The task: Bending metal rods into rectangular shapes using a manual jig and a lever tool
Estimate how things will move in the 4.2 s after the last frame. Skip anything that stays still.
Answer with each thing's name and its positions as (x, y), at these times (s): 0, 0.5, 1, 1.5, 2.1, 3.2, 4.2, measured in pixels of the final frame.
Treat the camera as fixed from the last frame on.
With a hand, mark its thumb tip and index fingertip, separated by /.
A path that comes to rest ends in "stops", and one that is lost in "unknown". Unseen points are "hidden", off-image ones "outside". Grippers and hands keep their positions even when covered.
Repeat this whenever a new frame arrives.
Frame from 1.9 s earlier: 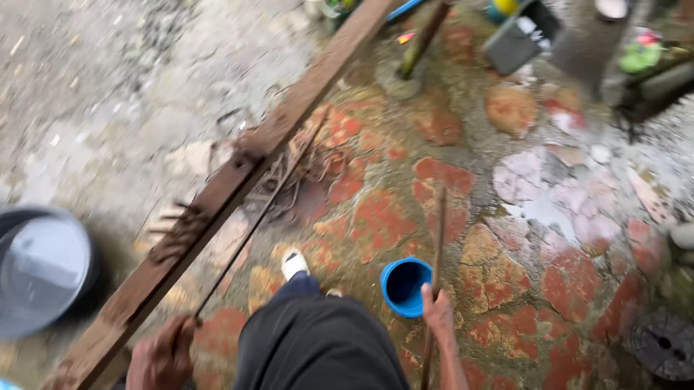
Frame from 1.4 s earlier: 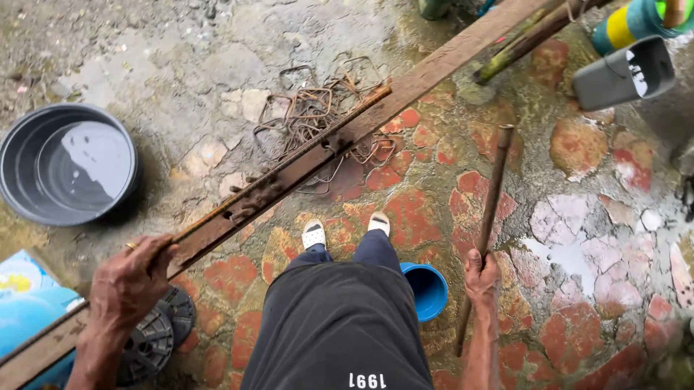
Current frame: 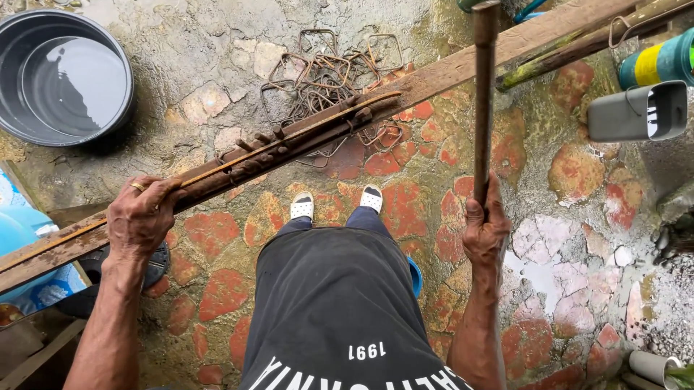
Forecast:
rusty metal pipe lever: (481, 168) (442, 200) (444, 200) (472, 176) (536, 145) (577, 76) (545, 55)
thin rusty rebar rod: (201, 179) (197, 185) (220, 177) (232, 171) (240, 166) (235, 166) (230, 169)
left hand: (176, 188)/(178, 179) (191, 192)/(187, 184) (256, 169)/(239, 143) (305, 149)/(292, 135) (294, 137)/(297, 142) (301, 134)/(304, 129) (306, 136)/(309, 133)
right hand: (473, 201)/(495, 175) (436, 207)/(446, 176) (439, 210)/(447, 181) (470, 189)/(464, 162) (541, 160)/(534, 143) (568, 83)/(559, 71) (535, 63)/(532, 49)

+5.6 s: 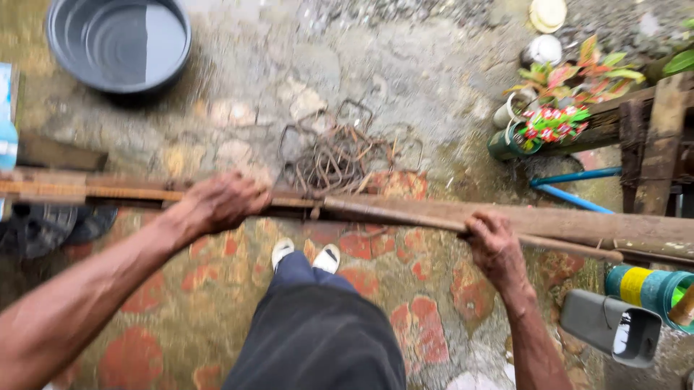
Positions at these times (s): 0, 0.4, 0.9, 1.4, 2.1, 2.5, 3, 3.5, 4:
rusty metal pipe lever: (472, 230) (469, 230) (509, 249) (520, 261) (508, 251) (481, 231) (471, 227) (468, 230) (516, 241)
thin rusty rebar rod: (146, 195) (156, 200) (166, 199) (169, 201) (176, 200) (170, 197) stops
left hand: (248, 200)/(274, 187) (248, 210)/(266, 200) (252, 206)/(255, 207) (244, 207)/(256, 203) (247, 204)/(254, 204) (249, 202)/(258, 199) stops
right hand: (463, 233)/(466, 224) (464, 230)/(466, 224) (499, 247)/(503, 240) (523, 261)/(528, 255) (499, 250)/(506, 244) (474, 235)/(478, 226) (462, 231)/(469, 218) (460, 235)/(467, 221) (529, 264)/(547, 258)

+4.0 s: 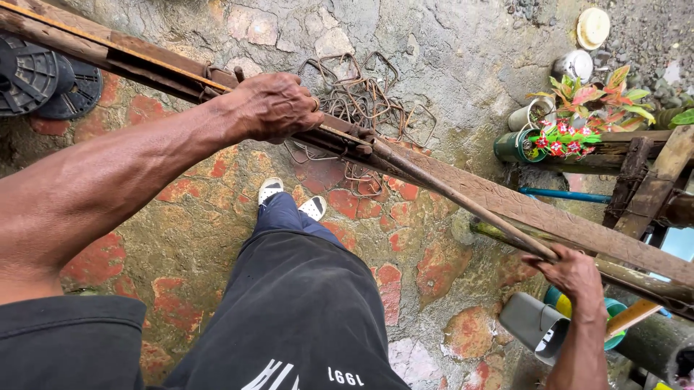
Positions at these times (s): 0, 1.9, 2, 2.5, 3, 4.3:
rusty metal pipe lever: (520, 236) hidden hidden hidden (465, 256) (307, 292)
thin rusty rebar rod: (206, 82) (115, 30) (120, 27) (112, 29) (145, 40) (141, 66)
left hand: (305, 120)/(303, 119) (126, 96)/(118, 19) (123, 90)/(116, 24) (89, 83)/(70, 30) (114, 85)/(95, 34) (136, 99)/(112, 49)

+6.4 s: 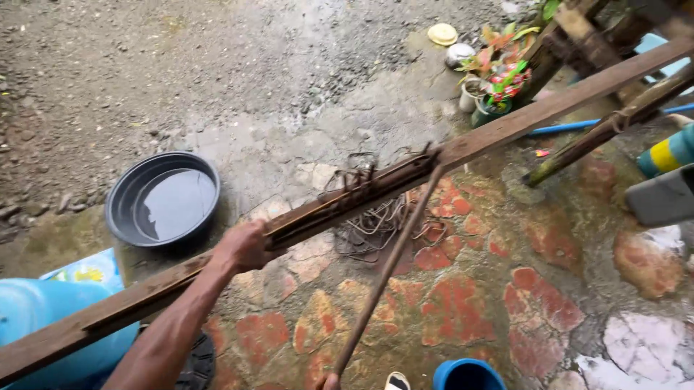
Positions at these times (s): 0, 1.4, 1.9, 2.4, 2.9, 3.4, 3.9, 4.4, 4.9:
rusty metal pipe lever: hidden (583, 231) (531, 268) (547, 320) (531, 302) (496, 261) (492, 257) (490, 254) (496, 255)
thin rusty rebar rod: (271, 233) hidden (280, 239) (290, 227) (308, 209) (278, 204) (296, 213) stops

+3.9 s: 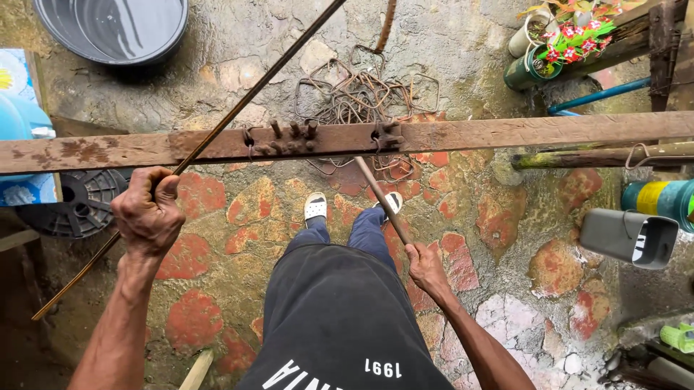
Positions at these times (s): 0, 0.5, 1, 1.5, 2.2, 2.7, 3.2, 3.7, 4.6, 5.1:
rusty metal pipe lever: (409, 245) (409, 242) (413, 245) (409, 249) (412, 237) (411, 242) (432, 245) (497, 265) (477, 275) (490, 280)
thin rusty rebar rod: (206, 143) (208, 146) (207, 139) (215, 139) (218, 142) (216, 145) (210, 146) (247, 194) (289, 208) (341, 215)
left hand: (171, 174)/(168, 178) (179, 174)/(175, 179) (179, 168)/(176, 174) (189, 163)/(183, 169) (192, 165)/(187, 171) (193, 166)/(189, 172) (208, 167)/(196, 157) (213, 177)/(214, 202) (237, 213)/(224, 222) (280, 185)/(295, 197)
right hand: (409, 244)/(407, 252) (411, 244)/(409, 256) (418, 250)/(411, 261) (411, 250)/(410, 268) (416, 241)/(413, 261) (412, 247)/(413, 267) (432, 258)/(435, 264) (482, 264)/(490, 284) (481, 268)/(482, 288) (499, 268)/(499, 288)

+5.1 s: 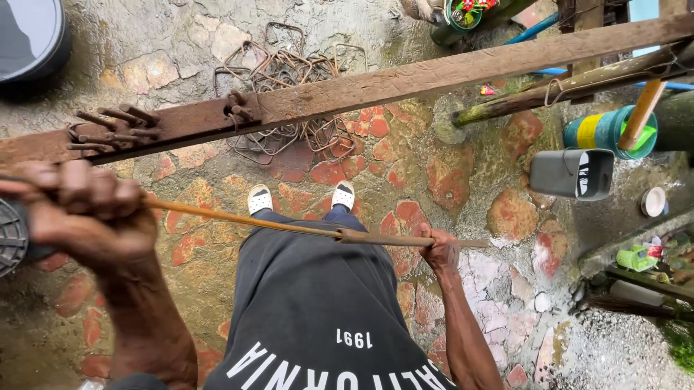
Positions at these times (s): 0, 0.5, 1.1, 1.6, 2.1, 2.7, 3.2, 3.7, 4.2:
rusty metal pipe lever: (414, 241) (365, 219) (414, 186) (437, 65) (420, 71) (414, 78) (413, 78) (418, 82) (410, 83)
thin rusty rebar rod: (146, 202) (156, 181) (215, 165) (205, 93) (202, 101) (203, 103) (204, 103) (203, 105) (238, 100)
left hand: (20, 179)/(60, 190) (64, 240)/(71, 192) (37, 196)/(88, 201) (148, 143)/(162, 145) (154, 139)/(168, 142) (163, 136)/(177, 142) (166, 136)/(179, 141) (174, 140)/(185, 146) (162, 170)/(174, 173)
right hand: (420, 227)/(425, 246) (368, 211)/(384, 230) (396, 190)/(412, 187) (427, 81)/(457, 55) (405, 84)/(413, 64) (409, 90)/(408, 77) (406, 87)/(404, 76) (412, 89)/(411, 78) (426, 94)/(412, 73)

